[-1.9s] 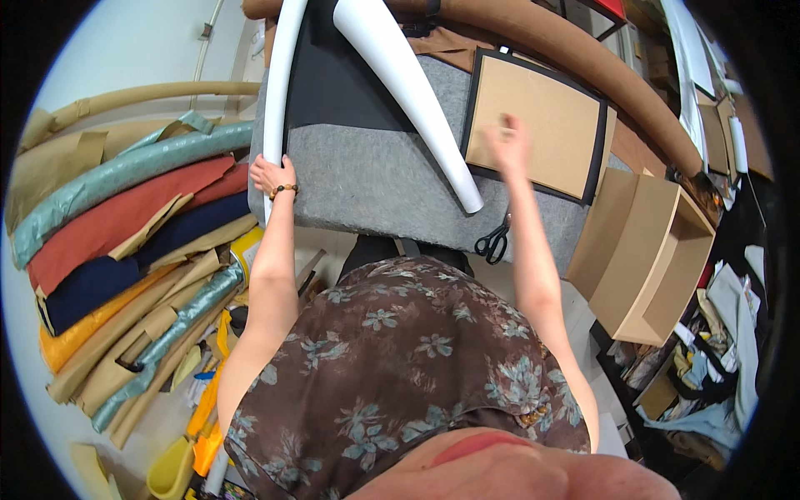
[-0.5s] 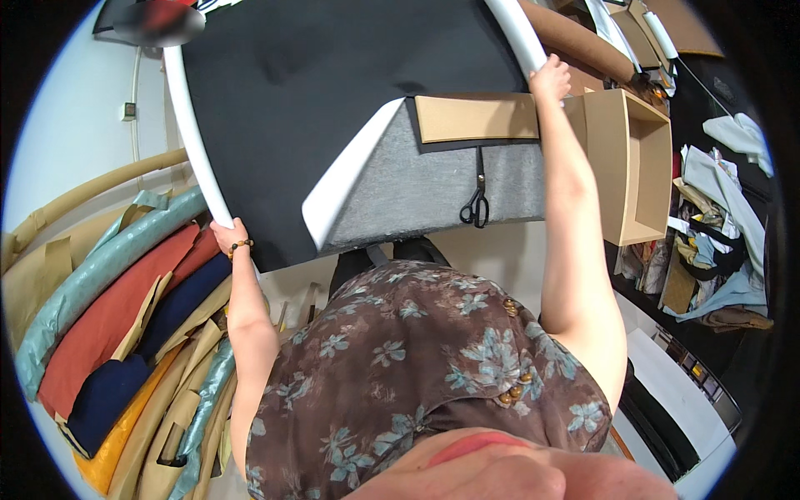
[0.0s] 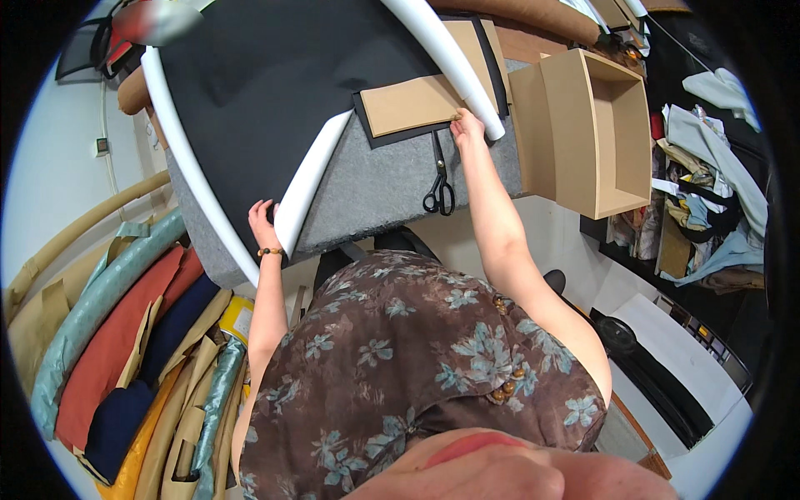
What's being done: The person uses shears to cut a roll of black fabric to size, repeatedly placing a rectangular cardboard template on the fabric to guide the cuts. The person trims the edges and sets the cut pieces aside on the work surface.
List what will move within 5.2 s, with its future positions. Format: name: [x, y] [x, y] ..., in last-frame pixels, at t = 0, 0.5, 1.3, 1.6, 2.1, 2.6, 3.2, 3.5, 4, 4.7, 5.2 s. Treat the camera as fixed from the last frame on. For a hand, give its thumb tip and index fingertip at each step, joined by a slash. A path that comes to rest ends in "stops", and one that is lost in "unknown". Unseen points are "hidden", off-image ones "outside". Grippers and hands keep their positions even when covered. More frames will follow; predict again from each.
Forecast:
black fabric roll with white backing: [285, 87] [282, 95] [293, 89] [328, 59] [330, 76] [298, 102] [298, 103] [297, 113] stops
rectangular cardboard template: [419, 90] [425, 74] [382, 163] [261, 130] [348, 163] [345, 168] [344, 167] [342, 173] [342, 178] [346, 176] [345, 172]
left hand: [276, 208]/[267, 201] [302, 205]/[283, 183] [350, 192]/[322, 163] [388, 195]/[404, 173] [347, 241]/[352, 219] [278, 245]/[271, 234] [293, 238]/[279, 211] [297, 247]/[290, 219] [295, 252]/[297, 229] unknown
right hand: [455, 106]/[457, 109] [499, 68]/[500, 66] [485, 183]/[471, 168] [339, 161]/[328, 153] [392, 195]/[385, 188] [384, 197]/[381, 193] [419, 173]/[422, 166] [415, 190]/[419, 160] [417, 194]/[418, 160] [432, 179]/[419, 163] [429, 179]/[420, 162]

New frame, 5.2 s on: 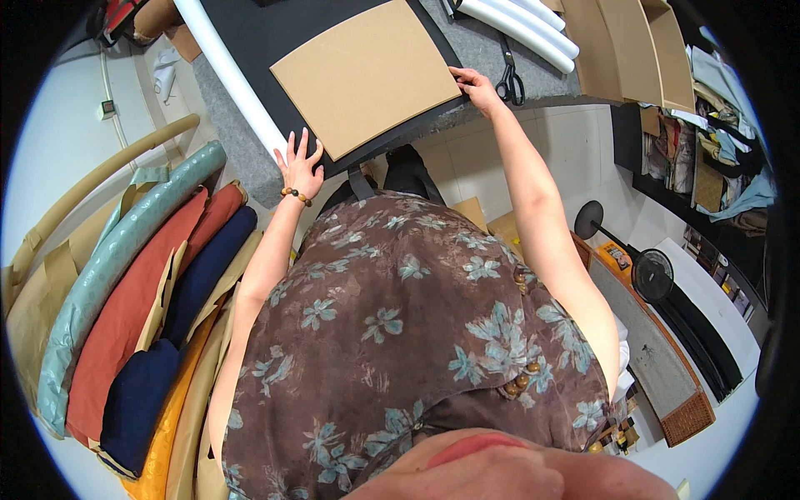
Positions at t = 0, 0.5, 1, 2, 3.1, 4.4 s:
black shears: [509, 72] [509, 72] [520, 86] outside outside outside
left hand: [319, 168]/[322, 145] [317, 160]/[316, 143] [310, 149]/[303, 138] [328, 143]/[304, 149] [375, 117]/[313, 109] [410, 14]/[403, 19]
right hand: [459, 86]/[448, 69] [504, 85]/[508, 77] [526, 113]/[532, 108] outside outside outside

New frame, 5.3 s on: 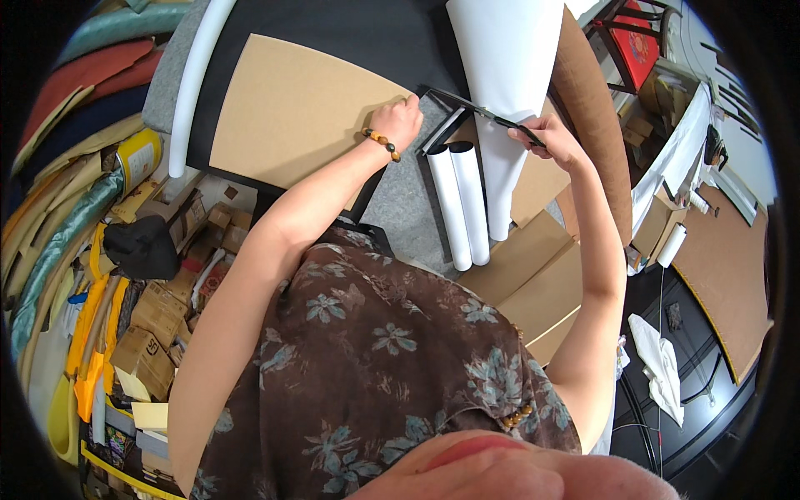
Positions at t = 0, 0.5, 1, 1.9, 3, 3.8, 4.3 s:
rectangular cardboard template: [304, 112] [304, 112] [304, 112] [314, 119] [296, 124] [280, 138] [280, 138]
black shears: [492, 117] [484, 115] [479, 116] [478, 112] [452, 122] [452, 124] [444, 129]
left hand: [419, 109]/[411, 107] [419, 109]/[412, 109] [423, 114]/[416, 114] [286, 173]/[285, 181] [273, 178]/[273, 191] [315, 158]/[280, 141] [348, 139]/[334, 107]
right hand: [510, 131]/[527, 146] [505, 131]/[515, 143] [499, 132]/[505, 142] [500, 131]/[509, 141] [475, 141]/[486, 152] [473, 146]/[476, 148] [466, 156]/[468, 154]

